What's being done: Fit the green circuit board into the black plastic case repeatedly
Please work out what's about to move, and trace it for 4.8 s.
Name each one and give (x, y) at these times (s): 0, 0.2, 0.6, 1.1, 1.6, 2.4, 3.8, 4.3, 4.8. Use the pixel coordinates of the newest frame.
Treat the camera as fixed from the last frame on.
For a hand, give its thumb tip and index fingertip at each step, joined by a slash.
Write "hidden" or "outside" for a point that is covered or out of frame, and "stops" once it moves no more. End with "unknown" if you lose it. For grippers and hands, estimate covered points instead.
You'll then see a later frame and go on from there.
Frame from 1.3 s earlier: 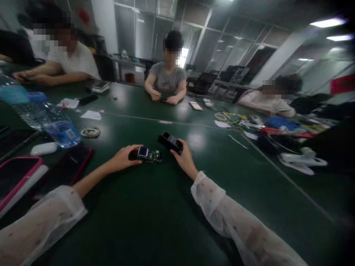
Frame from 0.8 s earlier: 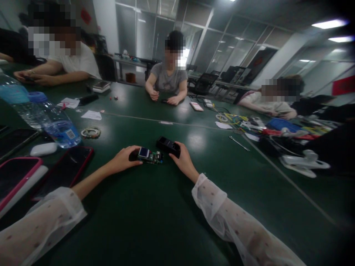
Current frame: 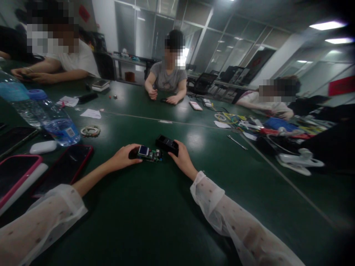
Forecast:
black plastic case cover: (167, 145) (169, 144) (159, 145) (153, 150) (154, 150) (150, 153) (151, 152) (170, 138) (167, 143)
right hand: (171, 153)/(173, 141) (172, 151)/(176, 139) (163, 156)/(168, 140) (159, 160)/(160, 144) (159, 160)/(160, 143) (157, 163)/(156, 147) (156, 161)/(156, 144) (171, 146)/(177, 134) (169, 150)/(173, 138)

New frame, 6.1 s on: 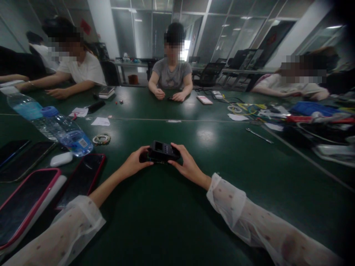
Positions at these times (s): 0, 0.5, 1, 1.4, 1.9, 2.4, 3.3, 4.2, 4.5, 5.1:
black plastic case cover: (165, 151) (161, 155) (160, 156) (161, 157) (160, 156) (159, 156) (161, 156) (180, 145) stops
right hand: (171, 162)/(172, 143) (168, 165)/(166, 149) (167, 167)/(166, 148) (168, 168)/(167, 148) (172, 165)/(168, 150) (173, 165)/(167, 151) (166, 168)/(166, 149) (182, 150)/(186, 140) (180, 152)/(183, 140) (180, 153)/(184, 141)

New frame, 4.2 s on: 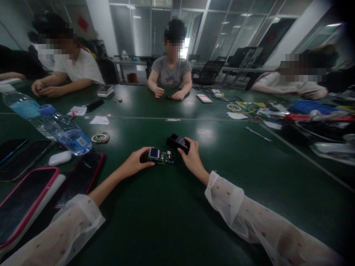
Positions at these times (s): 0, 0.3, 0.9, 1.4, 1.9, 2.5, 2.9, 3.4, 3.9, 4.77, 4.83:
black plastic case cover: (179, 143) (177, 145) (176, 145) (175, 146) (170, 147) (164, 151) (159, 155) (159, 159) stops
left hand: (153, 164)/(155, 148) (152, 163)/(154, 149) (152, 163)/(154, 148) (152, 163)/(154, 146) (152, 163)/(152, 146) (153, 163)/(152, 143) (154, 166)/(151, 143) (155, 167)/(154, 145) (155, 167)/(155, 147) stops
right hand: (181, 148)/(185, 138) (178, 151)/(182, 139) (178, 151)/(183, 139) (178, 152)/(181, 140) (174, 156)/(177, 140) (169, 161)/(169, 144) (167, 165)/(164, 148) (168, 167)/(163, 151) stops

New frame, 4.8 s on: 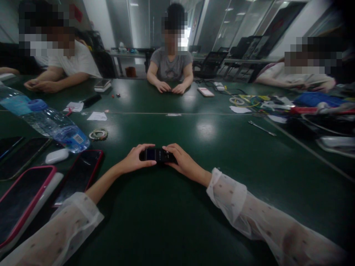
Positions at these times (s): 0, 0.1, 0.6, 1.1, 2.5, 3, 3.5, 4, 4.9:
black plastic case cover: (158, 154) (158, 154) (159, 153) (167, 146) (173, 141) (179, 136) (166, 146) (164, 148) (159, 157)
right hand: (168, 163)/(162, 148) (168, 163)/(163, 148) (168, 162)/(164, 146) (171, 157)/(172, 139) (178, 149)/(179, 136) (182, 144)/(188, 130) (172, 156)/(172, 139) (169, 158)/(169, 141) (168, 163)/(164, 150)

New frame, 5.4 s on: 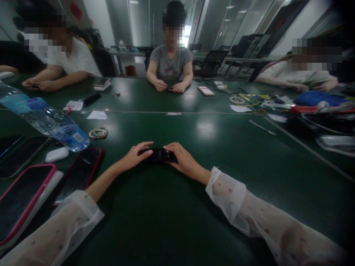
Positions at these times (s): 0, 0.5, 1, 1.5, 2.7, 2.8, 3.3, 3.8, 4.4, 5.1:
black plastic case cover: (159, 155) (159, 154) (160, 150) (167, 144) (181, 137) (181, 137) (181, 137) (181, 136) (173, 138) (165, 144)
left hand: (151, 151)/(153, 143) (151, 150)/(153, 143) (154, 161)/(153, 142) (152, 158)/(152, 142) stops
right hand: (168, 162)/(164, 148) (167, 161)/(163, 147) (167, 160)/(165, 143) (171, 153)/(174, 137) (182, 143)/(190, 130) (182, 143)/(189, 130) (183, 143)/(188, 131) (183, 143)/(188, 133) (177, 147)/(183, 131) (170, 154)/(172, 137)

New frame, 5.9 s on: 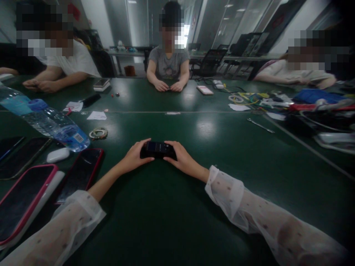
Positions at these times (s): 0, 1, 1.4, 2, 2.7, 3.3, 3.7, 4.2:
black plastic case cover: (159, 149) (159, 150) (159, 149) (162, 147) (179, 135) (176, 138) stops
green circuit board with display on black base: hidden hidden hidden (155, 155) (158, 149) stops
right hand: (166, 159)/(164, 143) (166, 159)/(165, 143) (167, 158)/(165, 143) (167, 156)/(167, 141) (180, 143)/(188, 131) (179, 145)/(184, 133) stops

